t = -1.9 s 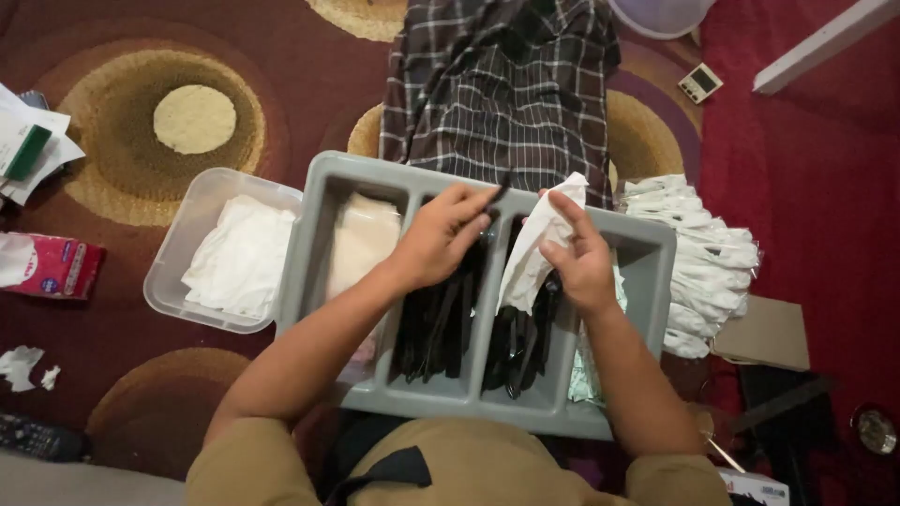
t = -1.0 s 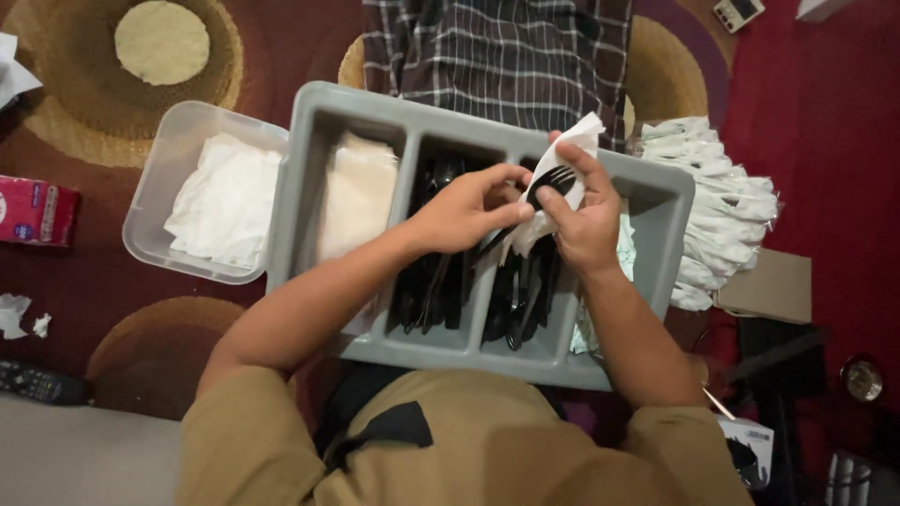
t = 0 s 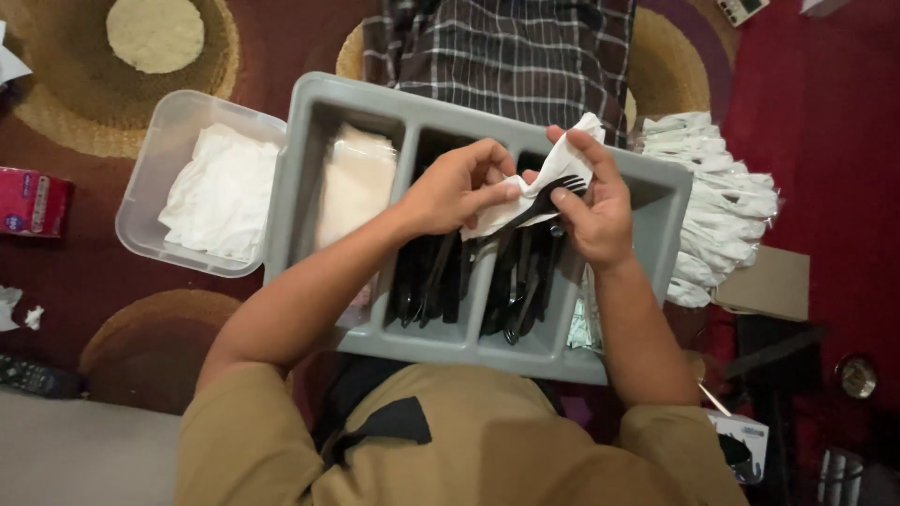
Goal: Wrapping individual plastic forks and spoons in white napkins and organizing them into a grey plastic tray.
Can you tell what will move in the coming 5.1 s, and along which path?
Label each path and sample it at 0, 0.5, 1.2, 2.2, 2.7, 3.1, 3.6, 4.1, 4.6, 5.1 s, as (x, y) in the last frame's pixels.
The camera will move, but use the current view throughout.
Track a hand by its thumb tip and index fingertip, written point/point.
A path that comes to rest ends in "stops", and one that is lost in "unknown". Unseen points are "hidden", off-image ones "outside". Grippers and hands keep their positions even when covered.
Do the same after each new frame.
white paper napkin: (541, 183) (554, 171) (568, 161) (542, 178) (533, 176) (521, 185) (527, 186) (533, 174) (535, 172) (544, 173)
black plastic fork and spoon: (534, 209) (546, 197) (555, 196) (543, 211) (539, 211) (530, 224) (537, 219) (546, 209) (525, 217) (518, 213)
left hand: (518, 194)/(511, 179) (494, 178)/(508, 156) (491, 171)/(504, 156) (504, 185)/(516, 167) (514, 179)/(510, 138) (497, 171)/(506, 159) (510, 192)/(508, 179) (517, 189)/(514, 167) (538, 233)/(516, 210) (530, 225)/(518, 212)
right hand: (554, 193)/(577, 135) (574, 177)/(603, 125) (586, 168)/(617, 123) (558, 183)/(587, 137) (556, 180)/(583, 131) (541, 191)/(566, 139) (549, 187)/(574, 138) (556, 178)/(587, 131) (523, 192)/(567, 133) (535, 187)/(581, 131)

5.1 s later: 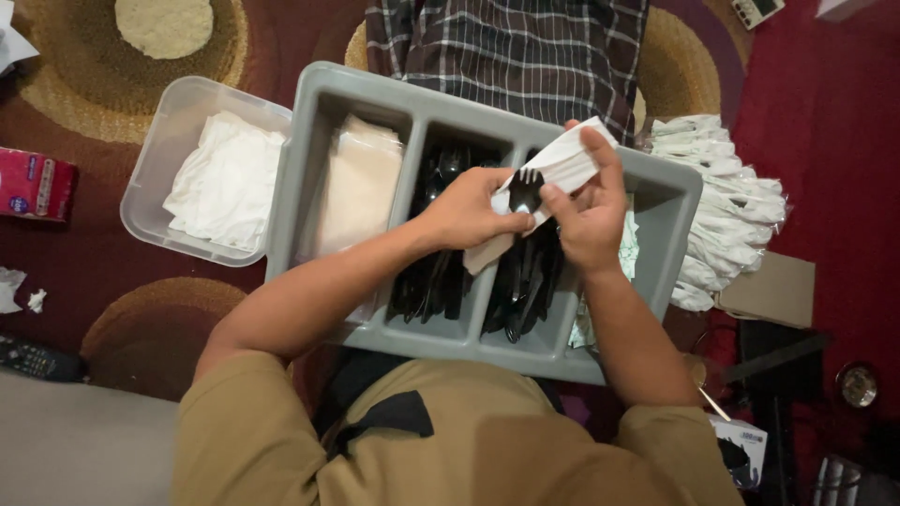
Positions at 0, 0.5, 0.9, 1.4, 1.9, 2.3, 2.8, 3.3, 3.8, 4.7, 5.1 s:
white paper napkin: (551, 171) (564, 168) (630, 153) (617, 173) (624, 204) (602, 207) (592, 179) (583, 178) (580, 174) (566, 197) (557, 196)
black plastic fork and spoon: (523, 211) (513, 214) (459, 222) (539, 205) (548, 223) (535, 254) (541, 219) stops
left hand: (535, 223)/(523, 210) (505, 223)/(513, 206) (463, 233)/(462, 222) (537, 212)/(545, 199) (543, 234)/(543, 191) (545, 235)/(558, 198) (536, 232)/(538, 209) (532, 231)/(528, 208) (530, 245)/(528, 218) (527, 240)/(526, 224) (529, 237)/(523, 224)
right hand: (542, 185)/(590, 130) (577, 168)/(636, 123) (659, 154)/(735, 125) (598, 199)/(699, 141) (591, 206)/(688, 194) (582, 211)/(680, 190) (582, 182)/(670, 151) (575, 174)/(659, 135) (575, 170)/(656, 131) (597, 170)/(638, 156) (572, 181)/(610, 169)

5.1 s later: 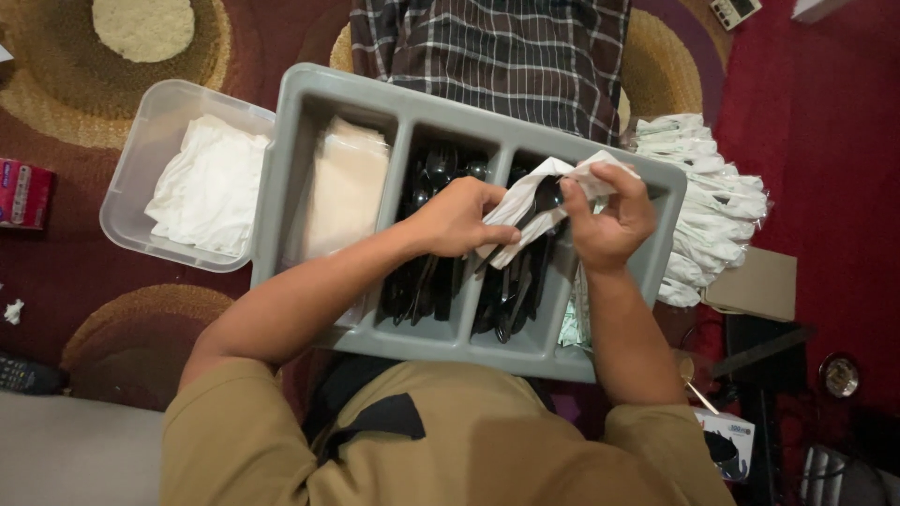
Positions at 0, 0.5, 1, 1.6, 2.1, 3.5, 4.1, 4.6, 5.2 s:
white paper napkin: (546, 197) (543, 189) (548, 211) (517, 197) (543, 205) (539, 170) (568, 184) (565, 184) (560, 174)
black plastic fork and spoon: (525, 219) (525, 211) (528, 239) (509, 221) (506, 218) (512, 213) (545, 219) (545, 218) (550, 197)
left hand: (519, 237)/(513, 224) (519, 230)/(511, 220) (505, 254)/(501, 244) (494, 240)/(494, 230) (490, 237)/(485, 233) (520, 212)/(510, 207) (537, 229)/(523, 225) (546, 223)/(541, 216) (539, 213)/(545, 201)
right hand: (560, 181)/(597, 169) (579, 180)/(592, 166) (660, 139)/(690, 128) (566, 161)/(587, 132) (615, 161)/(619, 157) (563, 199)/(618, 158) (684, 253)/(696, 184) (561, 259)/(579, 178) (572, 218)/(571, 166)

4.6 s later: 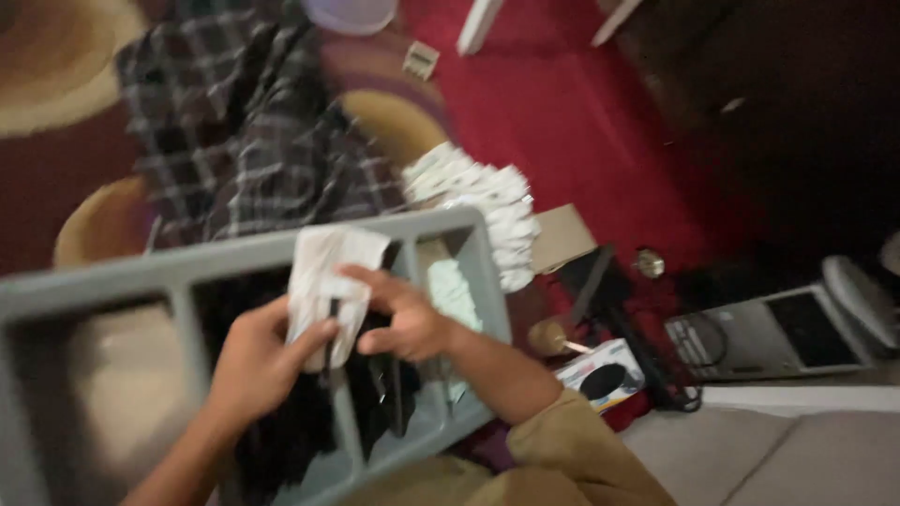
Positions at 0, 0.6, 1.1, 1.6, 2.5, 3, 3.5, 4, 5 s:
white paper napkin: (330, 284) (323, 277) (319, 274) (318, 275) (311, 274) stops
black plastic fork and spoon: (332, 320) (328, 300) (321, 295) stops
left hand: (332, 327)/(331, 319) (329, 317)/(333, 301) (320, 312)/(318, 296) (319, 311)/(314, 307) (320, 310)/(310, 317) (320, 310)/(306, 325) (319, 311)/(311, 315) (319, 310)/(307, 322) (321, 308)/(310, 311)
right hand: (365, 346)/(344, 270) (349, 311)/(328, 267) (341, 303)/(323, 259) (338, 301)/(321, 256) (332, 298)/(314, 255) stops

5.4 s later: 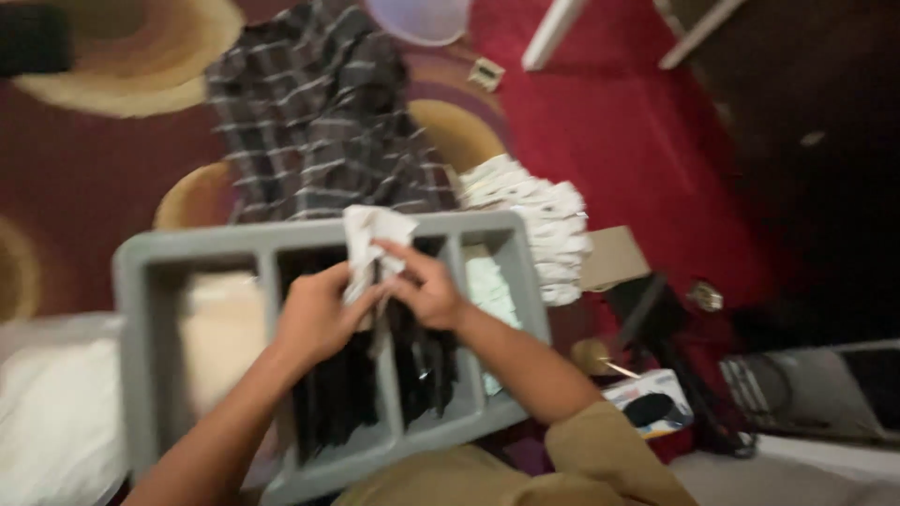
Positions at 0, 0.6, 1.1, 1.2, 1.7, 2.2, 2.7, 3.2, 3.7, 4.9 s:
white paper napkin: (374, 253) (364, 272) (365, 281) (364, 282) (366, 285) (369, 286) (360, 285) (359, 291) (360, 291) (360, 282)
black plastic fork and spoon: (378, 271) (372, 293) (376, 299) (376, 299) (373, 300) (373, 298) (367, 295) stops
left hand: (389, 292)/(359, 294) (340, 242)/(328, 229) (338, 257)/(335, 256) (336, 259)/(335, 256) (346, 269)/(354, 263) (352, 271)/(359, 263) (341, 269)/(349, 261) (343, 271)/(349, 256) (345, 273)/(360, 256) (338, 265)/(342, 245)
right hand: (389, 277)/(382, 236) (383, 280)/(370, 246) (382, 286)/(365, 260) (381, 290)/(366, 262) (374, 298)/(369, 265) (372, 297)/(368, 271) (371, 303)/(373, 258) (362, 308)/(361, 262) (368, 308)/(375, 246) (377, 300)/(377, 271)

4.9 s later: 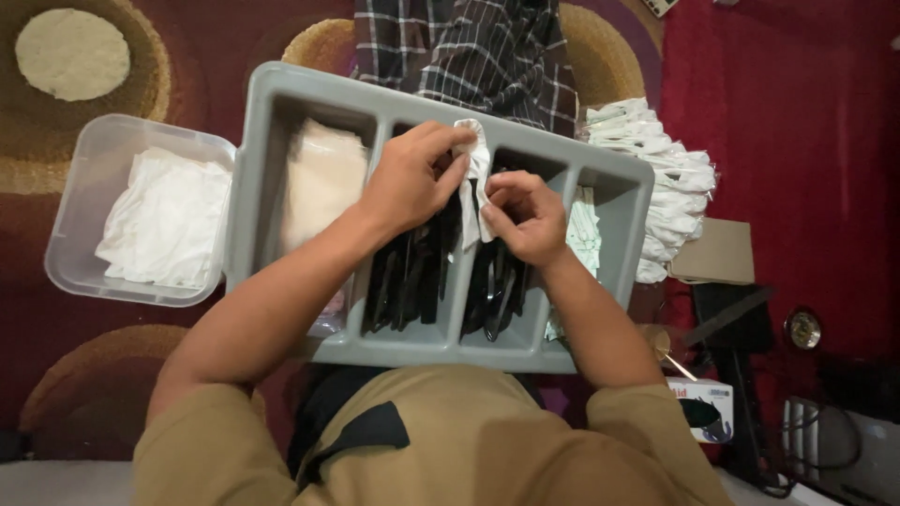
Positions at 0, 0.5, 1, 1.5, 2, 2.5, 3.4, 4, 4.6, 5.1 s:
white paper napkin: (475, 183) (479, 190) (484, 191) (532, 163) (527, 161) (532, 151) (522, 156) (524, 152) (535, 137) (533, 136)
left hand: (460, 157)/(473, 137) (471, 169)/(482, 148) (479, 176)/(491, 156) (503, 210)/(503, 138) (495, 204)/(499, 189) (497, 209)/(493, 211) (500, 201)/(498, 176) (495, 199)/(502, 178) (508, 193)/(514, 165) (503, 187)/(503, 161)
right hand: (484, 207)/(495, 177) (478, 209)/(486, 189) (479, 201)/(486, 175) (521, 181)/(547, 153) (509, 183)/(538, 154) (524, 170)/(542, 136) (507, 185)/(541, 138) (510, 177)/(540, 133) (517, 164)/(551, 119) (511, 166)/(550, 118)

